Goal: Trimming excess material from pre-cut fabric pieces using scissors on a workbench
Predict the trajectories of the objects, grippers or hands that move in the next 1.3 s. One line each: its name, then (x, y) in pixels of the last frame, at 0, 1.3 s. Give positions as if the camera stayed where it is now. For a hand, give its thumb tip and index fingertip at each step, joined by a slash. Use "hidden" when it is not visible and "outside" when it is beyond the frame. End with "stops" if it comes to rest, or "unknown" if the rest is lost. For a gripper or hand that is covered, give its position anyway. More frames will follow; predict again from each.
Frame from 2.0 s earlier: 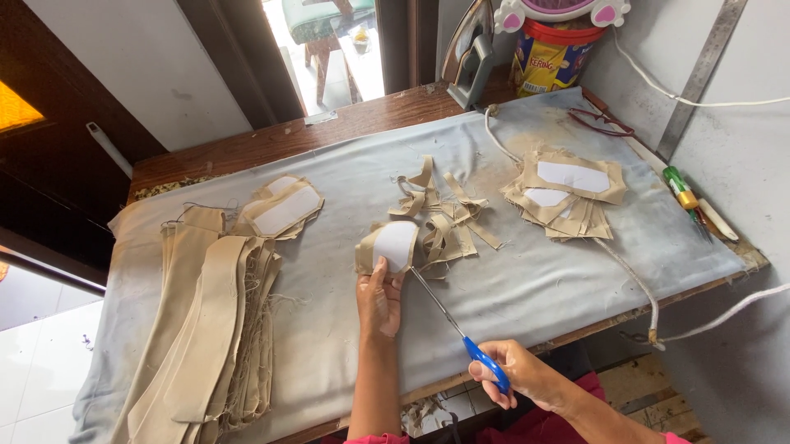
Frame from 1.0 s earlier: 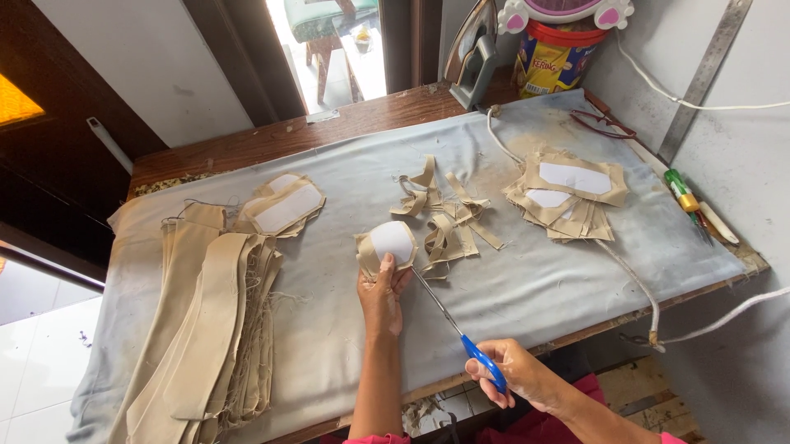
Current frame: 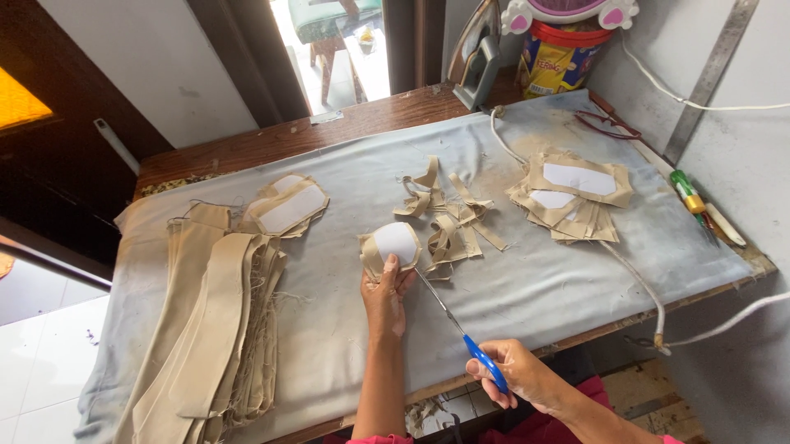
blue-handled scissors: (465, 335) (526, 288)
left hand: (392, 256)/(386, 248) (390, 250)/(380, 231)
right hand: (467, 366)/(478, 377) (519, 317)/(516, 327)

